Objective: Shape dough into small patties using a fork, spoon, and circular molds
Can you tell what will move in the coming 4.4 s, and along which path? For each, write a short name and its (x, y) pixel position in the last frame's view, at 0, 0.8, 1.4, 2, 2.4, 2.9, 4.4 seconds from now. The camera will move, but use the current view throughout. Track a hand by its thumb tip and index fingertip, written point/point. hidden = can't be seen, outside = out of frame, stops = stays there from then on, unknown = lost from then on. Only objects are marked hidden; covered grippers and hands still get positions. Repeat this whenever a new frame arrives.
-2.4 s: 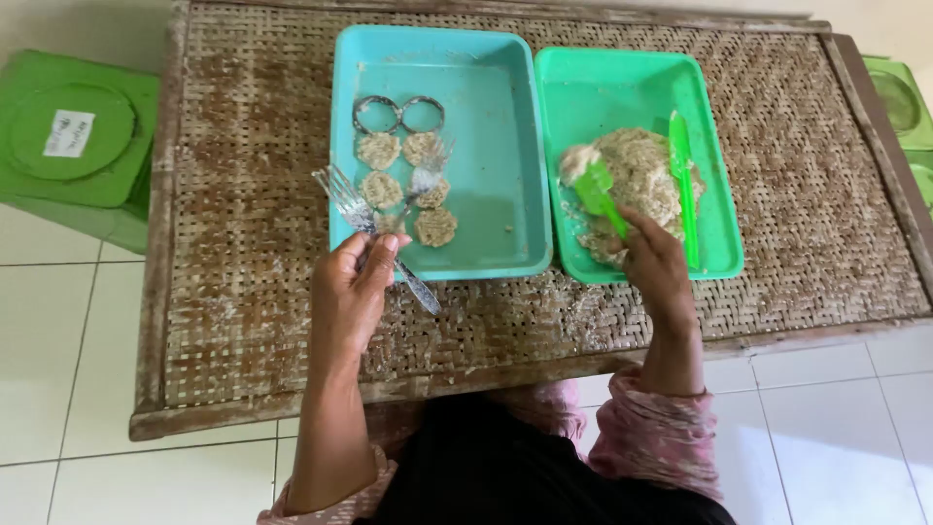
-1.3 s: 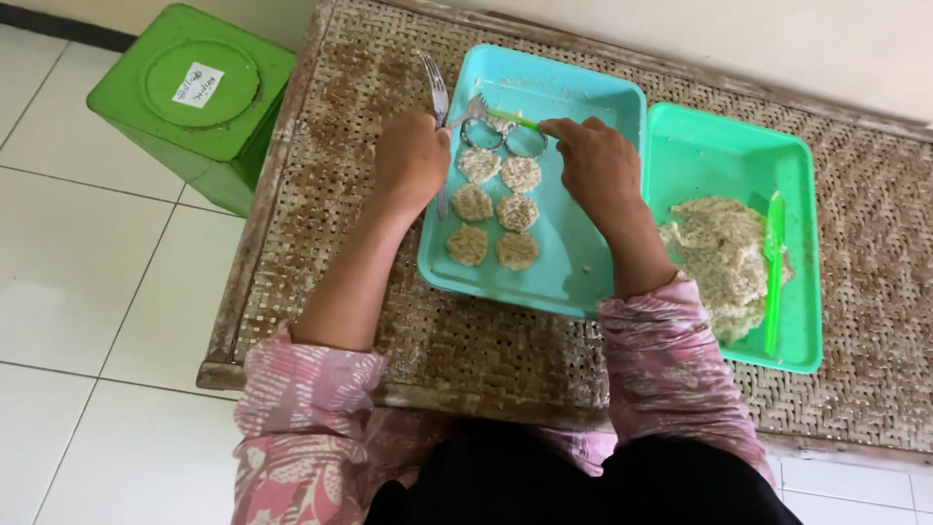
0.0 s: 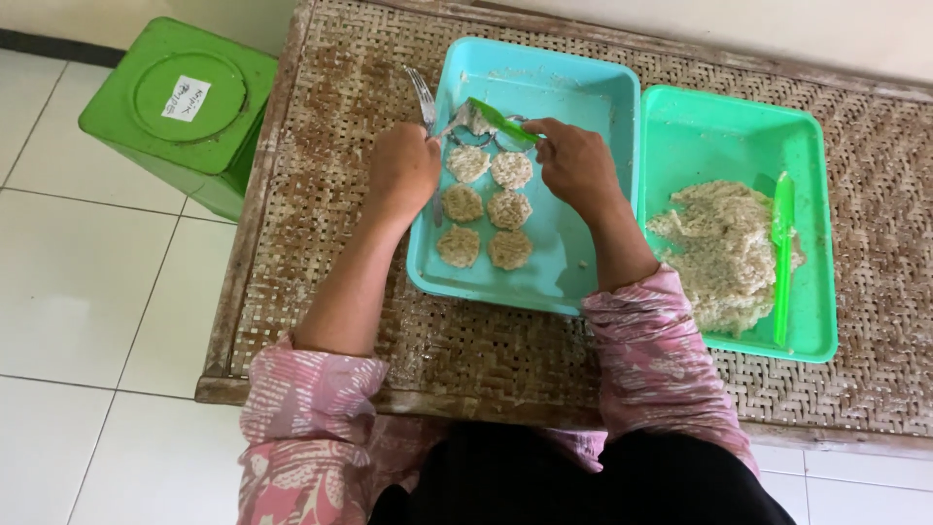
green plastic spatula: (506, 125) (526, 140) (514, 121) (503, 132) (614, 114) (722, 246) (716, 257)
large metal fork: (432, 134) (432, 138) (432, 134) (421, 128) (425, 128) (458, 165) (449, 178)
small metal spork: (448, 128) (447, 133) (444, 138) (440, 131) (447, 131) (489, 151) (473, 173)
left hand: (439, 150)/(430, 159) (436, 151)/(427, 164) (433, 159)/(423, 170) (426, 150)/(418, 164) (425, 149)/(418, 161) (461, 175)/(446, 195) (449, 192)/(440, 208)
right hand: (546, 144)/(526, 127) (561, 152)/(544, 145) (550, 141)/(532, 125) (537, 144)/(515, 130) (662, 154)/(647, 118) (748, 281)/(741, 260) (739, 294)/(733, 272)

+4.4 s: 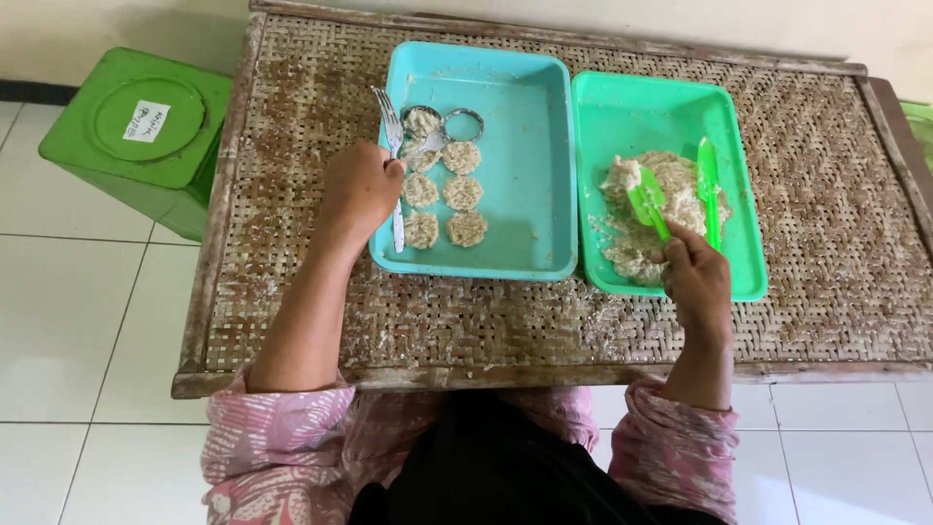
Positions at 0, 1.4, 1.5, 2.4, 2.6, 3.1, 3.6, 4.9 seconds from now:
green plastic spatula: (653, 211) (608, 222) (612, 214) (476, 103) (476, 97) (477, 99) (481, 98) (662, 263)
large metal fork: (395, 157) (409, 157) (411, 154) (410, 110) (409, 112) (419, 113) (412, 122) (416, 187)
small metal spork: (418, 150) (433, 151) (437, 146) (425, 101) (427, 104) (431, 108) (433, 115) (447, 171)
scoop of dough: (625, 175) (590, 188) (590, 177) (459, 105) (457, 98) (452, 102) (453, 112) (453, 112)
left hand: (396, 170)/(390, 188) (411, 172)/(405, 188) (415, 169)/(411, 187) (412, 118)/(404, 128) (412, 125)/(404, 135) (425, 126)/(412, 132) (417, 132)/(405, 138) (422, 190)/(414, 209)
right hand: (676, 243)/(670, 224) (628, 241)/(622, 228) (633, 239)/(626, 222) (512, 126)/(496, 113) (512, 117)/(497, 105) (506, 113)/(493, 104) (514, 113)/(501, 107) (706, 258)/(691, 259)

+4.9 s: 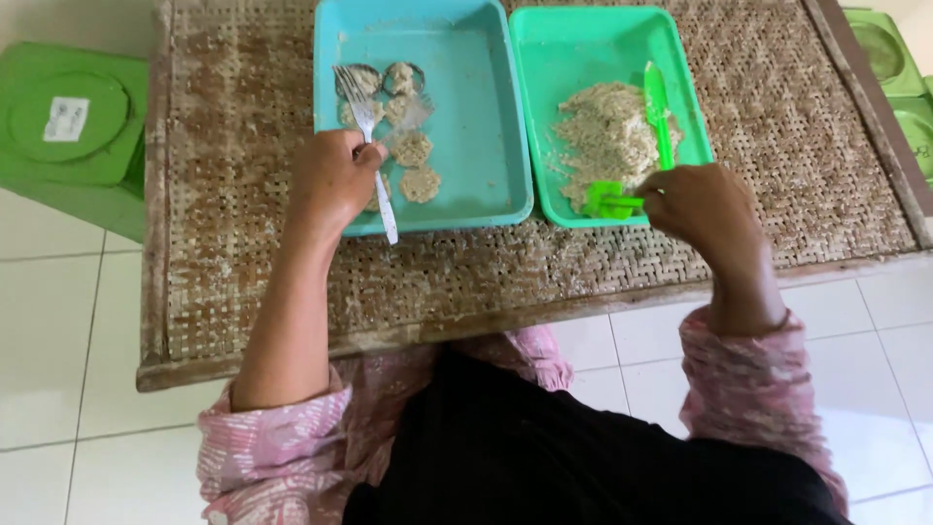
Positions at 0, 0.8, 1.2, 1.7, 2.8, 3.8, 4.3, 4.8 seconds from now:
green plastic spatula: (621, 201) (584, 156) (573, 91) (428, 65) (614, 163) stops
large metal fork: (370, 149) (362, 182) (338, 137) (352, 79) (341, 94) (475, 9) (462, 53) (451, 50)
small metal spork: (399, 130) (393, 155) (362, 120) (372, 65) (364, 53) (367, 66) (377, 77) (388, 79)
small lump of dough: hidden (550, 132) (536, 53) (391, 56) hidden hidden hidden hidden
left hand: (376, 152)/(372, 172) (372, 188)/(363, 213) (345, 143)/(338, 164) (358, 89)/(355, 100) (349, 93)/(346, 115) (359, 103)/(356, 86) (362, 102)/(371, 87) (378, 101)/(382, 91)
right hand: (661, 192)/(649, 196) (611, 165)/(597, 150) (602, 130)/(597, 100) (462, 78)/(443, 65) (635, 182)/(655, 156) (525, 21)/(519, 19) (478, 46)/(474, 38) (468, 47)/(461, 43)

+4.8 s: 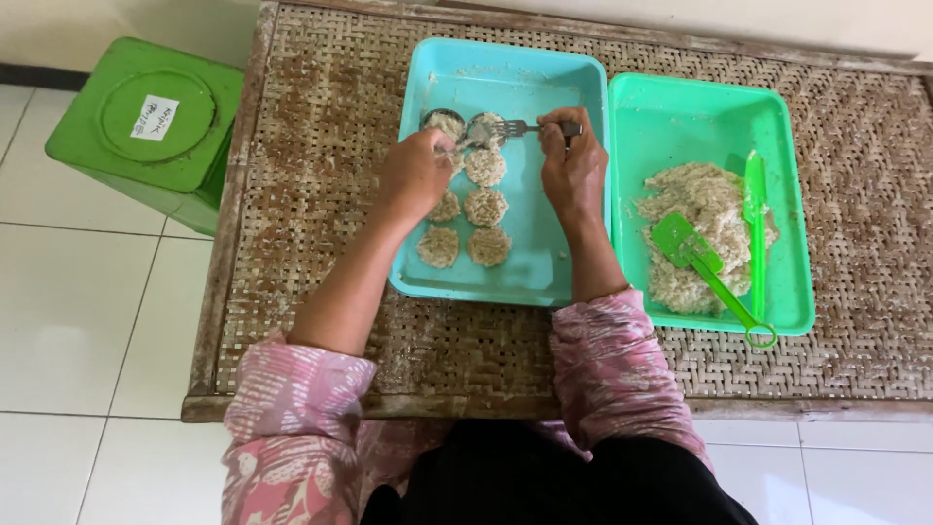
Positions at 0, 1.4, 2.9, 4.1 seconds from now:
large metal fork: (535, 128) (516, 125) (522, 131) (521, 123)
left hand: (450, 164)/(455, 153) (432, 167)/(439, 159) (448, 167)/(454, 158) (424, 169)/(433, 158)
right hand: (553, 128)/(546, 123) (540, 127)/(527, 123) (552, 125)/(542, 123) (539, 114)/(535, 114)

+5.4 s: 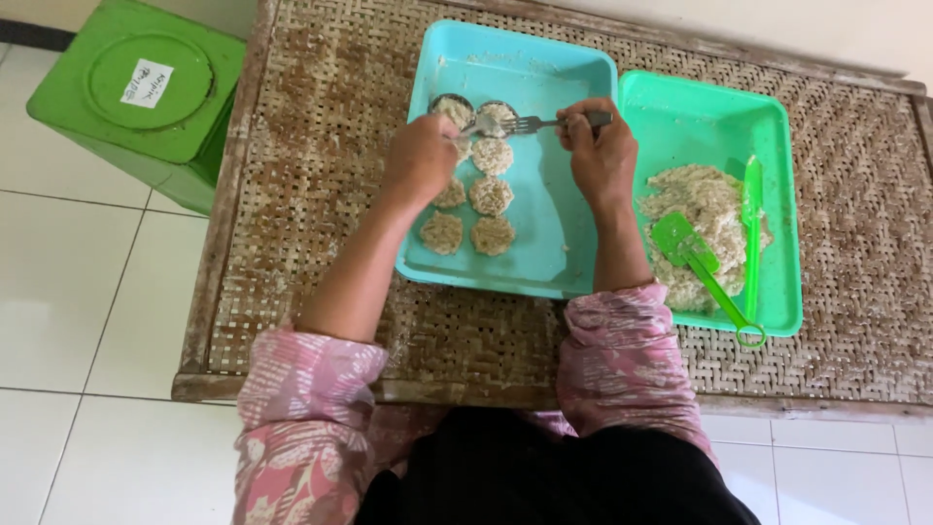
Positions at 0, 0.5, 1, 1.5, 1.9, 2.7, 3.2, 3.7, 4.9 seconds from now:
large metal fork: (554, 122) (517, 108) (509, 106) (504, 108) (504, 110) (522, 112) (510, 103) (502, 98) (517, 115)
small metal spork: (469, 130) (424, 116) (426, 124) (421, 124) (419, 123) (431, 125) (428, 119) (429, 122) (430, 133)
left hand: (444, 143)/(457, 144) (394, 134)/(408, 135) (405, 136)/(412, 141) (396, 137)/(405, 141) (398, 134)/(404, 140) (405, 141)/(419, 137) (405, 135)/(417, 131) (404, 134)/(419, 136) (405, 148)/(419, 150)
right hand: (577, 119)/(573, 116) (535, 105)/(526, 104) (533, 96)/(524, 99) (527, 104)/(520, 103) (520, 106)/(515, 106) (543, 103)/(535, 104) (528, 100)/(521, 97) (522, 100)/(515, 94) (536, 109)/(530, 109)

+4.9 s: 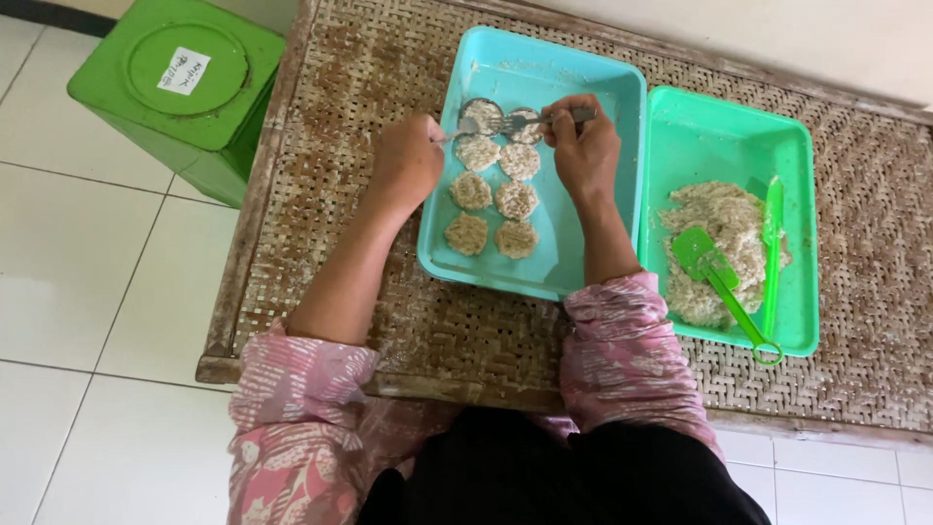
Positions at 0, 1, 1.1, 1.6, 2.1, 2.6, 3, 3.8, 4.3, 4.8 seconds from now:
large metal fork: (542, 120) (530, 116) (534, 114) (548, 148) (545, 147) (552, 143) (557, 121) (545, 107) (615, 135) (602, 161)
small metal spork: (455, 133) (457, 127) (459, 128) (454, 111) (455, 105) (452, 110) (452, 86) (460, 88) (488, 96) (496, 128)
metal ring mold: (481, 118) (481, 118) (481, 118) (481, 118) (479, 119) (482, 117) (483, 100) (484, 90) (483, 82) (494, 85)
left hand: (430, 146)/(443, 148) (437, 138)/(448, 136) (433, 141)/(448, 147) (435, 126)/(439, 135) (436, 137)/(438, 125) (434, 130)/(433, 131) (428, 106)/(434, 104) (433, 120)/(435, 105) (464, 134)/(469, 116) (467, 148)/(473, 136)
right hand: (561, 114)/(555, 114) (553, 108)/(547, 107) (554, 108)/(553, 107) (561, 144)/(563, 148) (556, 143)/(556, 150) (572, 135)/(573, 139) (583, 116)/(584, 120) (562, 109)/(563, 103) (639, 127)/(637, 124) (627, 159)/(626, 154)

